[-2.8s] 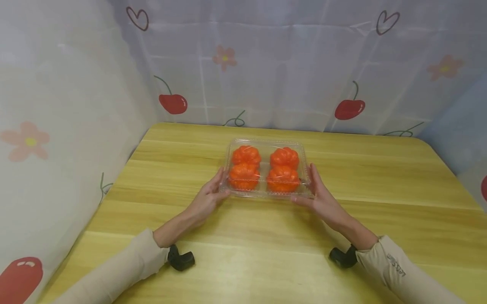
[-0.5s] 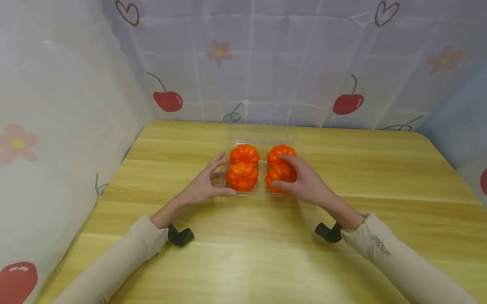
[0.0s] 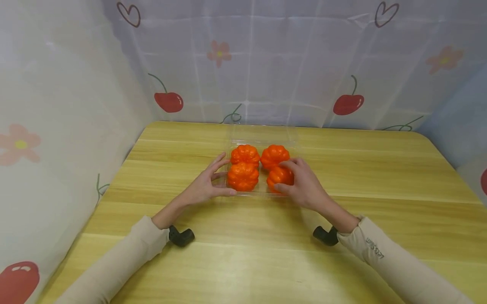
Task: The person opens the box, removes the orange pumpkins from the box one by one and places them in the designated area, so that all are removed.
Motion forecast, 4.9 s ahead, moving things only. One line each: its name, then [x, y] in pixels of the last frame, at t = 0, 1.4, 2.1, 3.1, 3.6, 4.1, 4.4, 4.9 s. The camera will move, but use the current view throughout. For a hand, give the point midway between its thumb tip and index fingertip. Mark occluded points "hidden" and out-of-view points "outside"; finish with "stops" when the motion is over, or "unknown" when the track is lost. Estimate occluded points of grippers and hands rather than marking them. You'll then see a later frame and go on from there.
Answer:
small orange pumpkin: [281, 179] [286, 174] [295, 171] [318, 168] [329, 164] [331, 165] [330, 167] [330, 171]
right hand: [279, 176] [288, 171] [298, 170] [322, 163] [332, 158] [335, 159] [332, 163] [333, 171]

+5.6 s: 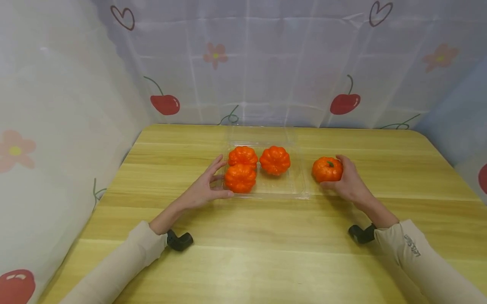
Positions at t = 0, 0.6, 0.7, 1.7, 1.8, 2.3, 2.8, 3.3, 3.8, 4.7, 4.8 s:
small orange pumpkin: [275, 160] [275, 160] [275, 160] [275, 160] [275, 160] [273, 165] [271, 169] [271, 172] [271, 172] [275, 166] [278, 164]
right hand: [331, 170] [332, 165] [329, 163] [283, 161] [281, 160] [277, 160] [276, 162] [272, 167] [271, 169] [277, 166] [279, 166]

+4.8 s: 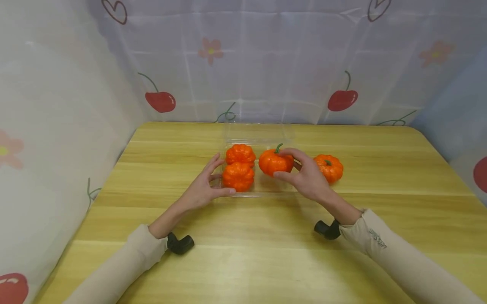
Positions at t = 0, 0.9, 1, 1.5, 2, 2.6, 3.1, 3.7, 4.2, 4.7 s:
small orange pumpkin: [276, 162] [298, 163] [303, 161] [324, 159] [348, 160] [365, 164] [365, 171] [361, 173] stops
right hand: [278, 164] [302, 165] [306, 164] [327, 160] [351, 161] [367, 165] [363, 170] stops

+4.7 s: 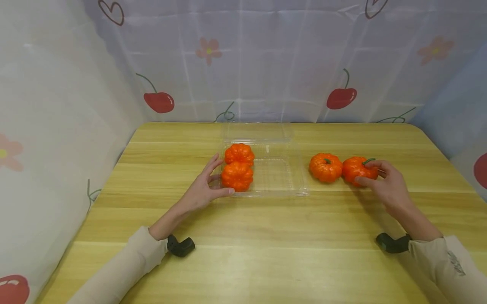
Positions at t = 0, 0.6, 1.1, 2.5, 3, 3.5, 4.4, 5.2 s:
small orange pumpkin: [237, 177] [237, 177] [237, 177] [237, 176] [237, 177] [237, 178] [243, 169] [263, 169]
right hand: [361, 171] [361, 178] [313, 176] [240, 170] [240, 173] [240, 173] [246, 165] [265, 168]

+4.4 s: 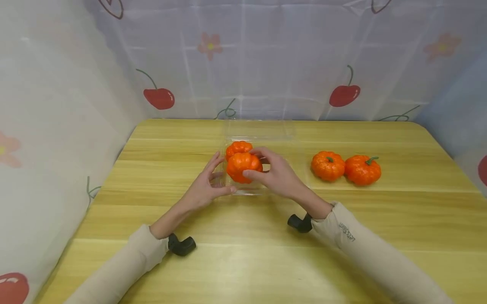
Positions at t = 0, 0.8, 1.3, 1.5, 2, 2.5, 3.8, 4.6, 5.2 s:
small orange pumpkin: [244, 167] [265, 168] [277, 171] [281, 172] [288, 175] [297, 176] [337, 187] [340, 193] [339, 195]
right hand: [247, 164] [267, 167] [280, 173] [285, 174] [291, 174] [300, 173] [338, 190] [344, 196] [341, 198]

